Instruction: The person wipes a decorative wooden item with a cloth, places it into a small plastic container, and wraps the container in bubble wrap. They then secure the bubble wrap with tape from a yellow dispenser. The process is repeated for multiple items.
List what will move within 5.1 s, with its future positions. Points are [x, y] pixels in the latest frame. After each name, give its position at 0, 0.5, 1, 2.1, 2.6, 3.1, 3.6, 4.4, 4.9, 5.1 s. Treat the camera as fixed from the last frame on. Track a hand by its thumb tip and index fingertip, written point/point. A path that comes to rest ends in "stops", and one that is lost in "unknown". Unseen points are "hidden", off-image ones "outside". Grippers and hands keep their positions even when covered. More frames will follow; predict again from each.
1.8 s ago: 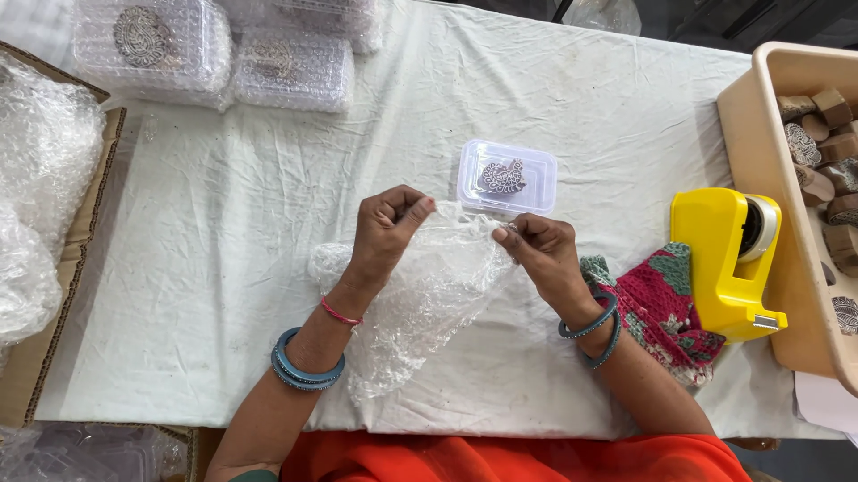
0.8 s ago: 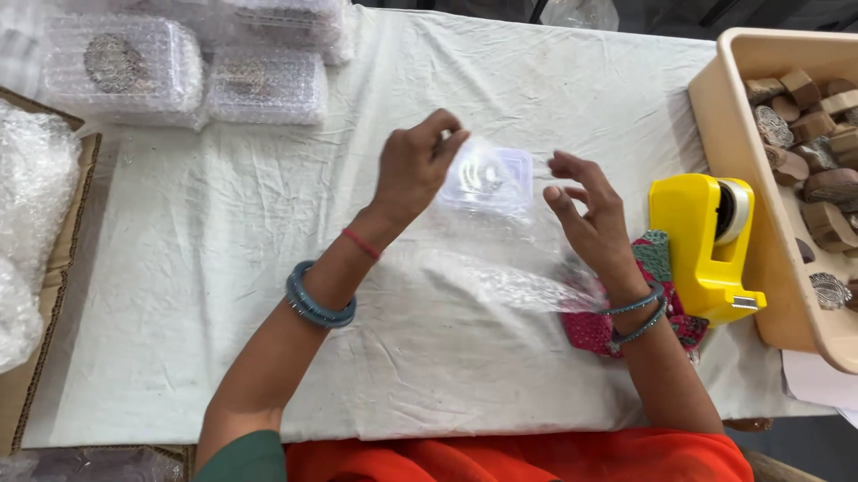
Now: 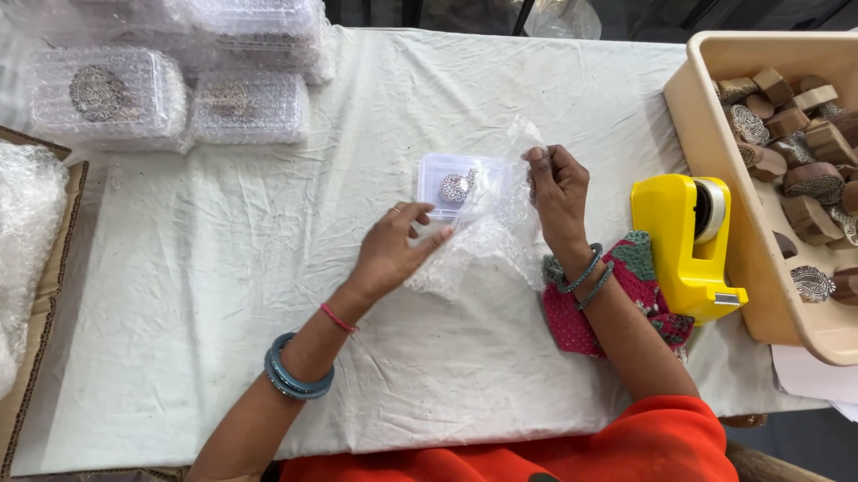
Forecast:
bubble wrap sheet: [489, 228] [477, 218] [482, 201] [453, 204] [475, 208] [479, 209] [457, 206] [454, 198] [448, 207] [444, 202]
left hand: [451, 235]/[431, 212] [405, 167]/[405, 164] [413, 140]/[413, 143] [371, 135]/[384, 140] [408, 129]/[402, 145] [409, 131]/[402, 146] [391, 140]/[368, 129] [379, 139]/[387, 131] [320, 123]/[325, 110] [505, 213]/[510, 160]
right hand: [534, 149]/[523, 163] [565, 145]/[552, 161] [552, 173]/[566, 158] [517, 186]/[509, 175] [545, 164]/[545, 155] [461, 203]/[443, 195] [459, 214]/[482, 149] [455, 210]/[460, 156] [450, 238]/[457, 165] [456, 230]/[463, 159]

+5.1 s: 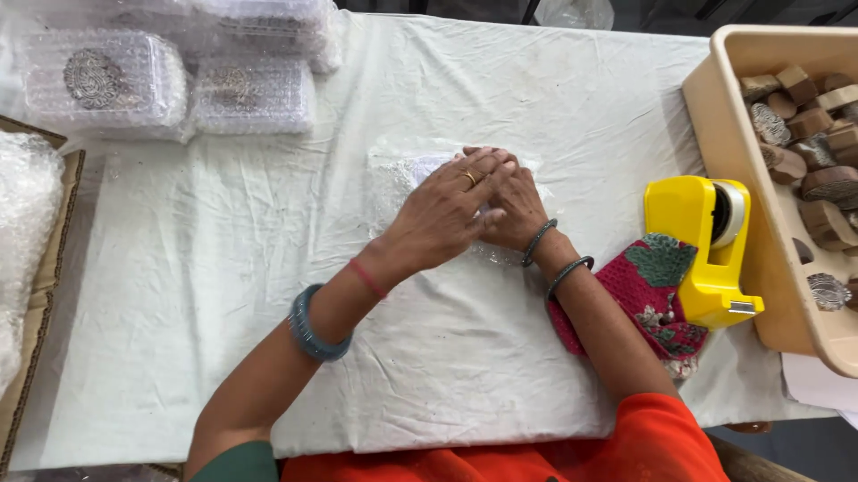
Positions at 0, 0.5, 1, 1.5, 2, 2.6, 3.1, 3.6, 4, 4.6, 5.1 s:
clear plastic container with wooden block: [449, 185] [471, 188] [475, 199] [460, 211] [460, 211] [460, 211] [460, 211] [449, 219] [450, 223] [466, 228] [466, 228]
bubble wrap sheet: [442, 201] [468, 203] [471, 206] [467, 211] [464, 215] [457, 214] [459, 216] [445, 231] [441, 235] [462, 231] [463, 231]
left hand: [505, 215]/[511, 160] [458, 232]/[449, 140] [438, 171]/[421, 145] [373, 179]/[368, 176] [420, 198]/[415, 177] [416, 219]/[388, 179] [429, 220]/[415, 208] [403, 222]/[360, 185] [370, 219]/[365, 197] stops
right hand: [454, 230]/[463, 156] [477, 250]/[500, 141] [525, 169]/[513, 163] [586, 163]/[573, 168] [480, 261]/[484, 248] [481, 219]/[494, 218] [501, 205]/[501, 198] [449, 260]/[438, 196] [457, 266]/[444, 201] [502, 232]/[496, 179] [542, 235]/[553, 178]

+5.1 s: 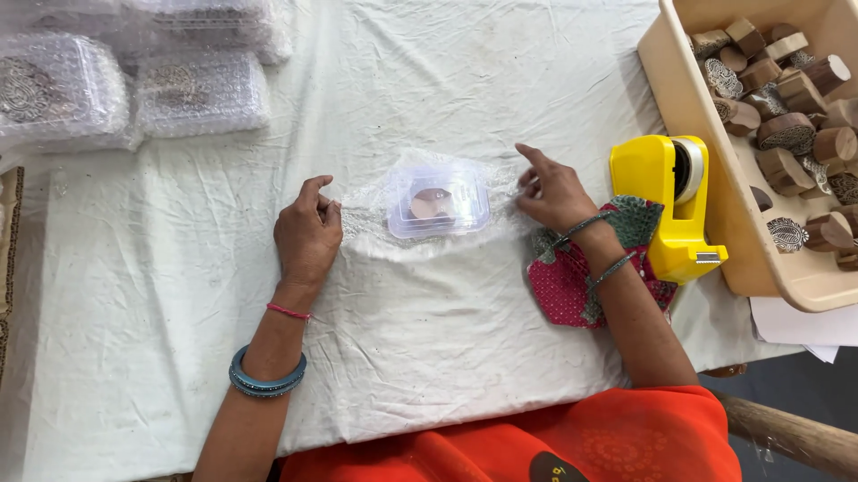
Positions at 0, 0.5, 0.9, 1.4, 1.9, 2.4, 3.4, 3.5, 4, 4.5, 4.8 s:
clear plastic container with wooden block: [437, 201] [437, 201] [437, 201] [437, 201] [437, 201] [441, 210] [446, 211] stops
left hand: [336, 202]/[328, 179] [335, 204]/[327, 182] [417, 215]/[388, 159] [331, 202]/[338, 199] [399, 218]/[400, 168] [447, 285]/[425, 199] [439, 245]/[426, 211] [431, 224]/[426, 214] [427, 214]/[427, 196] [424, 217]/[426, 198] [429, 213]/[424, 208]
right hand: [512, 203]/[518, 145] [549, 167]/[546, 142] [447, 191]/[449, 153] [476, 182]/[475, 180] [485, 195]/[478, 190] [486, 230]/[485, 206] [464, 218]/[469, 210] [465, 216]/[470, 210] [464, 214]/[454, 183] [460, 199]/[460, 194] [457, 189]/[463, 185]

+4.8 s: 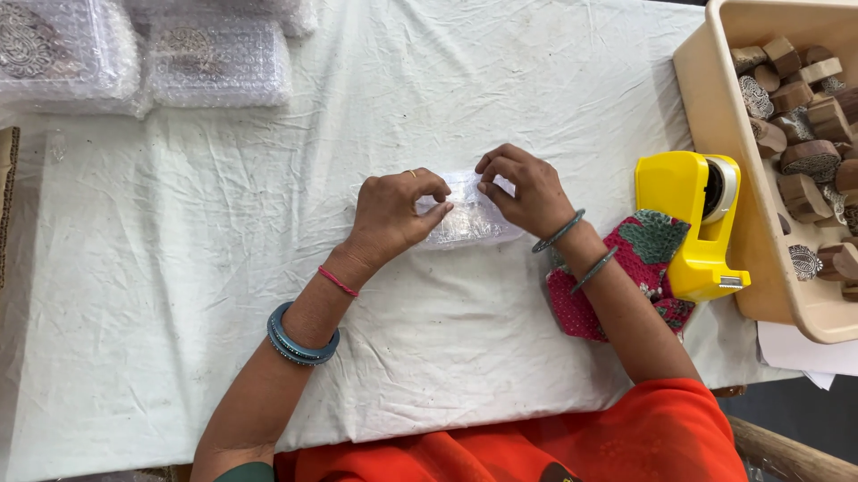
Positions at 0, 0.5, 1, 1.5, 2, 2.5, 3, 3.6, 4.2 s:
bubble wrap sheet: [463, 209] [460, 208] [440, 210] [454, 208] [459, 207] [456, 209] [459, 210] [464, 206] [466, 208]
left hand: [453, 207]/[448, 201] [446, 208]/[453, 182] [364, 160]/[357, 165] [464, 224]/[460, 172] [455, 209]/[456, 193] [453, 210]/[455, 199] [452, 206]/[452, 198] [457, 209]/[465, 188] [459, 210]/[450, 200]
right hand: [481, 184]/[488, 181] [475, 217]/[474, 176] [473, 220]/[467, 182] [473, 220]/[470, 176] [518, 248]/[519, 188] [527, 201]/[526, 187] [480, 232]/[482, 190] [502, 226]/[505, 211] [723, 263]/[718, 260]

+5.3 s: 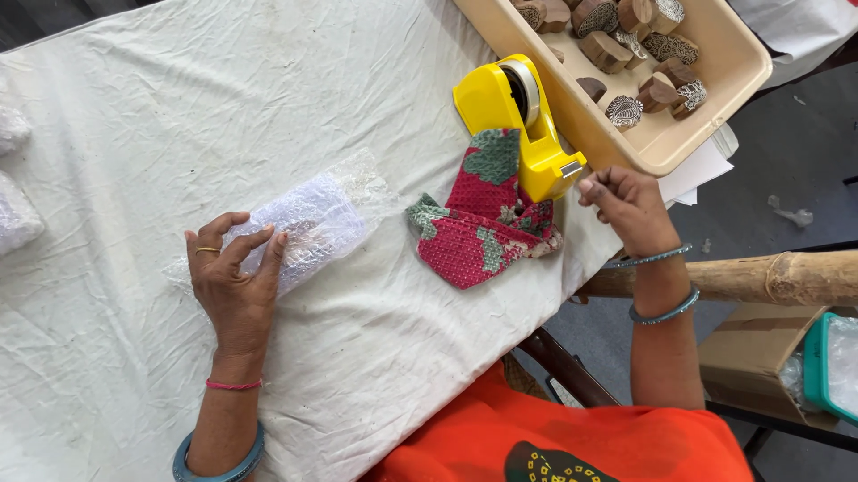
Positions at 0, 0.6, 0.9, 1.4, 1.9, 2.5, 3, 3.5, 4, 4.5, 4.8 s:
strip of clear tape: [585, 174] [590, 186] [463, 210] [297, 217] [296, 220] [301, 223] hidden hidden hidden hidden hidden
left hand: [284, 238]/[275, 233] [276, 238]/[266, 233] [288, 234]/[277, 232] [293, 233]/[282, 232] [294, 229]/[274, 221] [291, 227]/[283, 224] [289, 225]/[283, 226] [277, 229]/[273, 229] [277, 229]/[273, 229] [357, 230]/[312, 179] [373, 227]/[338, 188]
right hand: [585, 186]/[583, 191] [598, 186]/[598, 194] [474, 204]/[470, 205] [290, 208]/[312, 211] [294, 210]/[316, 210] [301, 213]/[312, 200] [340, 233]/[379, 218] [361, 237]/[354, 224] [369, 235]/[353, 211] [381, 216]/[379, 204] [375, 193]/[373, 184]

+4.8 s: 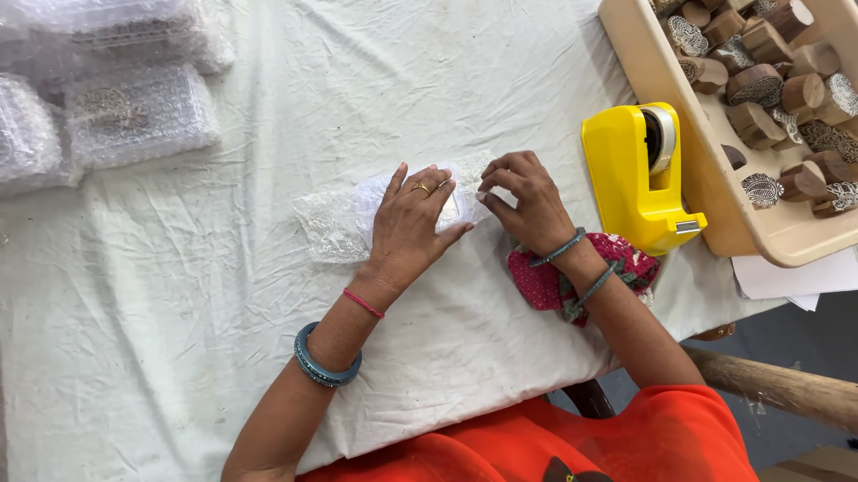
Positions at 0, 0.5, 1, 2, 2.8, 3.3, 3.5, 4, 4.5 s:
bubble wrap sheet: [402, 209] [399, 208] [399, 208] [395, 210] [391, 211] [389, 216] stops
left hand: [471, 228]/[452, 183] [456, 208]/[452, 192] [453, 207]/[454, 200] [454, 206]/[451, 202] [454, 205]/[451, 205] [452, 212]/[445, 175] [439, 206]/[457, 177] [454, 212]/[440, 194] [452, 208]/[439, 198]
right hand: [484, 197]/[485, 188] [491, 234]/[477, 188] [473, 199]/[462, 161] [473, 199]/[468, 190] [467, 176]/[478, 178] [476, 176]/[463, 181] [469, 192]/[460, 183] [460, 194]/[457, 170] [457, 196]/[465, 176]

